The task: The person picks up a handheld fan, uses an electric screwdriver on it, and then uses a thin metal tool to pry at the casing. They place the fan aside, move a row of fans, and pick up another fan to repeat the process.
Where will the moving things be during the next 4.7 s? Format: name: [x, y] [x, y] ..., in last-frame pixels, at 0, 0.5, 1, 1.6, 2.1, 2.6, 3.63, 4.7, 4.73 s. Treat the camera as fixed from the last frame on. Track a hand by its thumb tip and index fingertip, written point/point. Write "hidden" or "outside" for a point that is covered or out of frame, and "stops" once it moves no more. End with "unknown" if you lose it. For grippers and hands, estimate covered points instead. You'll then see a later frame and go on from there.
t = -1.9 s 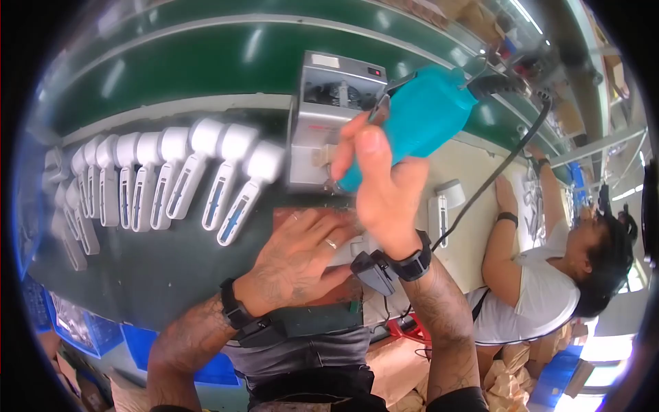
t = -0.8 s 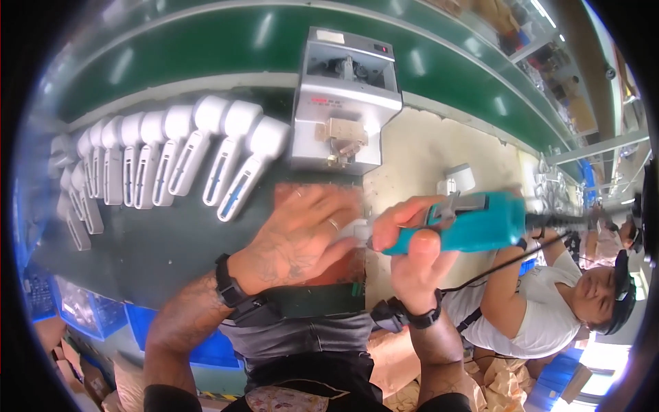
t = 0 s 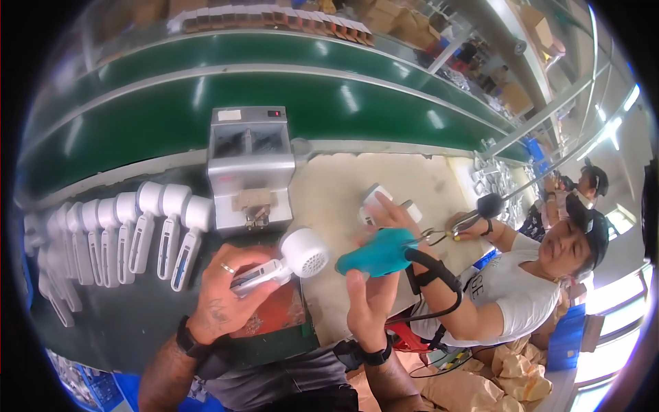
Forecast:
teal electric screwdriver: [379, 253] [319, 237] [319, 237] [319, 237] [372, 243] [388, 283] [393, 292] [375, 272] [372, 272]
white handheld fan: [282, 266] [249, 238] [247, 241] [251, 240] [93, 288] [45, 298] hidden hidden hidden
white handheld fan: [373, 206] [373, 206] [373, 206] [373, 206] [373, 206] [373, 206] [353, 241] [287, 275] [285, 275]
left hand: [272, 286]/[266, 263] [246, 260]/[235, 237] [240, 263]/[232, 242] [240, 262]/[232, 240] [90, 318]/[83, 300] [55, 314]/[46, 309] [329, 274]/[341, 250] [293, 295]/[289, 274] [293, 297]/[289, 275]
right hand: [351, 273]/[377, 241] outside unknown

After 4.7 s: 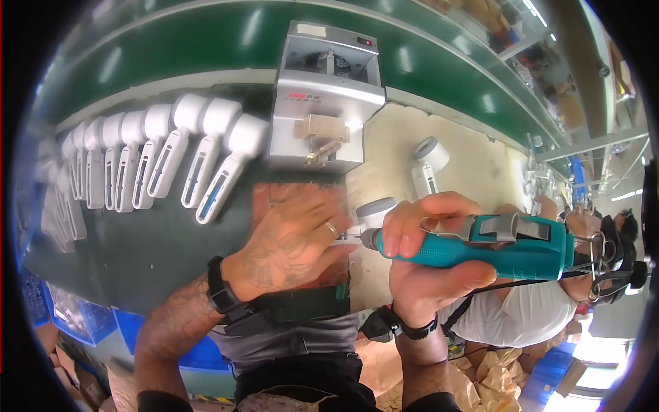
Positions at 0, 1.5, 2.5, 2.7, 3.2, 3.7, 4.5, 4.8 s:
teal electric screwdriver: [479, 247] [494, 183] [399, 73] [448, 103] [408, 73] [411, 108] [452, 188] [435, 162]
white handheld fan: [357, 227] [348, 228] [329, 223] [342, 228] [331, 222] [333, 228] [345, 226] [334, 228]
left hand: [342, 251]/[346, 225] [339, 237]/[337, 211] [332, 244]/[338, 214] [330, 241]/[336, 212] [327, 244]/[336, 213] [329, 244]/[334, 213] [341, 244]/[345, 203] [330, 245]/[331, 211]
right hand: [492, 295]/[425, 190] [509, 209]/[427, 161] [377, 76]/[342, 88] [416, 95]/[366, 88] [388, 77]/[350, 79] [382, 122]/[350, 116] [431, 201]/[391, 182] [405, 181]/[369, 156]

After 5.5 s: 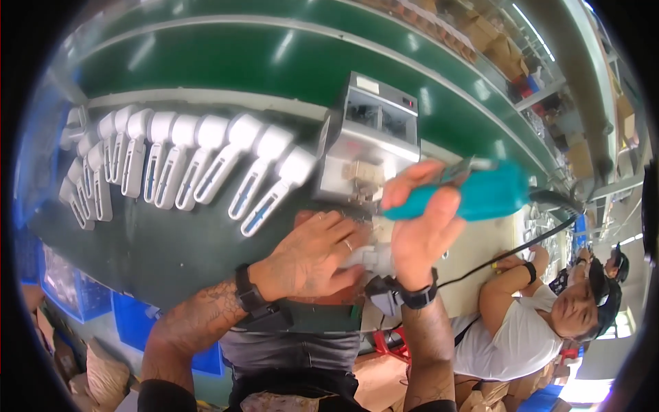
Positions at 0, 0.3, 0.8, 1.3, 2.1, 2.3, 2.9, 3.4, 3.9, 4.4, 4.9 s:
teal electric screwdriver: [463, 196] [445, 163] [466, 261] [456, 267] [420, 359] [437, 352] [450, 348] [443, 306] [429, 292] [460, 300] [485, 211]
white handheld fan: [368, 257] [360, 256] [368, 254] [366, 258] [124, 236] [56, 238] [63, 265] hidden hidden hidden hidden
white handheld fan: [439, 216] [439, 216] [439, 216] [439, 216] [439, 216] [439, 216] [439, 216] [435, 231] [382, 262] [377, 259] [371, 256]
left hand: [353, 268]/[363, 236] [349, 271]/[364, 239] [353, 261]/[360, 240] [350, 264]/[361, 236] [141, 254]/[126, 238] [72, 244]/[62, 241] [449, 237]/[432, 214] [429, 243]/[422, 226] [368, 272]/[376, 257] [353, 266]/[362, 247] [358, 272]/[368, 240]
right hand: [445, 193]/[407, 171] [422, 161]/[397, 150] [469, 282]/[426, 235] [448, 281]/[412, 247] [458, 383]/[429, 342] [450, 376]/[419, 333] [438, 371]/[416, 330] [424, 307]/[421, 291] [412, 296]/[409, 273] [444, 311]/[421, 278] [472, 221]/[427, 181]

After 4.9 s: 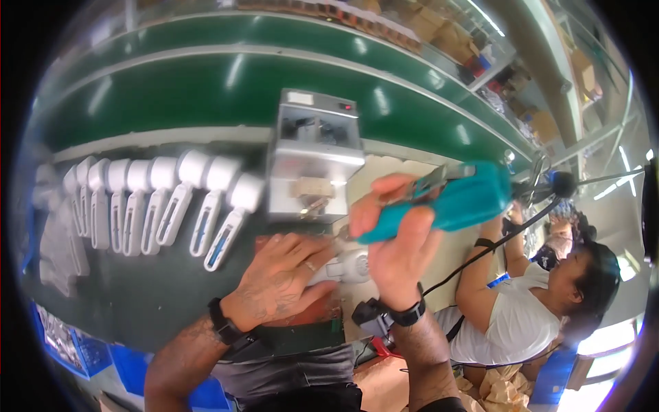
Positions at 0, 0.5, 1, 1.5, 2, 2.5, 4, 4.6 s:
teal electric screwdriver: [443, 203] [378, 159] [403, 236] [420, 230] [430, 219] [399, 165] [439, 267] [486, 327]
white handheld fan: [341, 268] [330, 267] [339, 271] [331, 273] [344, 270] [338, 270] [326, 273] [338, 254]
left hand: [331, 286]/[334, 253] [327, 290]/[331, 255] [329, 286]/[331, 253] [325, 287]/[333, 254] [332, 285]/[333, 254] [330, 284]/[333, 252] [322, 282]/[329, 254] [316, 270]/[312, 262]
right hand: [427, 217]/[377, 183] [349, 167]/[332, 162] [406, 246]/[373, 210] [370, 245]/[352, 236] [391, 224]/[363, 199] [379, 166]/[351, 153] [384, 280]/[364, 260] [460, 327]/[439, 296]

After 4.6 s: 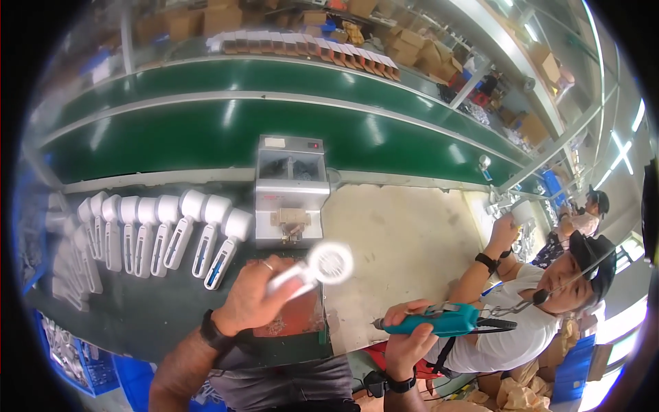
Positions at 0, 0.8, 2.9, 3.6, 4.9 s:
teal electric screwdriver: [435, 322] [382, 289] [347, 263] stops
white handheld fan: hidden hidden [60, 262] [58, 282] hidden
white handheld fan: hidden hidden [57, 278] [54, 293] hidden
white handheld fan: [311, 272] [258, 240] [53, 298] [52, 307] hidden
bunch of white handheld fans: [77, 268] [77, 268] [77, 268] [73, 276] [138, 410]
left hand: [294, 287]/[291, 280] [252, 259]/[260, 248] [84, 263]/[66, 259] [83, 284]/[68, 287] [142, 405]/[144, 408]
right hand: [429, 330]/[411, 305] [350, 305]/[375, 278] [337, 326]/[347, 310] [337, 330]/[345, 311] [342, 325]/[347, 309]

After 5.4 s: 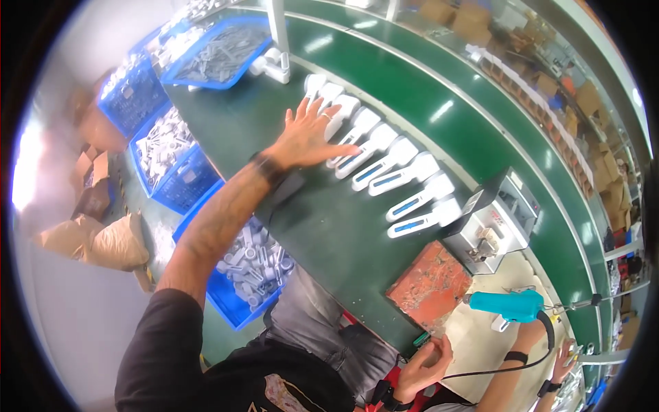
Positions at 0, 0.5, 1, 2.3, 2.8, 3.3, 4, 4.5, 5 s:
white handheld fan with blue strip: [424, 220] [424, 220] [424, 220] [424, 220] [424, 220] [424, 220] [424, 220] [429, 216] [215, 239]
bunch of white handheld fans: [393, 169] [393, 169] [393, 169] [393, 169] [393, 169] [396, 164] [202, 230] hidden hidden
left hand: [349, 148]/[335, 106] [348, 142]/[339, 115] [344, 140]/[323, 115] [213, 231]/[198, 225] [411, 204]/[402, 169] [397, 197]/[391, 163] [213, 258]/[198, 242] [414, 235]/[412, 208] [211, 254]/[201, 235]
right hand: [433, 345]/[446, 337] [435, 345]/[445, 339] [434, 345]/[442, 339] [432, 346]/[437, 341] [431, 344]/[436, 338] [423, 343]/[431, 338] [439, 341]/[442, 336] [433, 342]/[436, 337] [470, 331]/[502, 326]

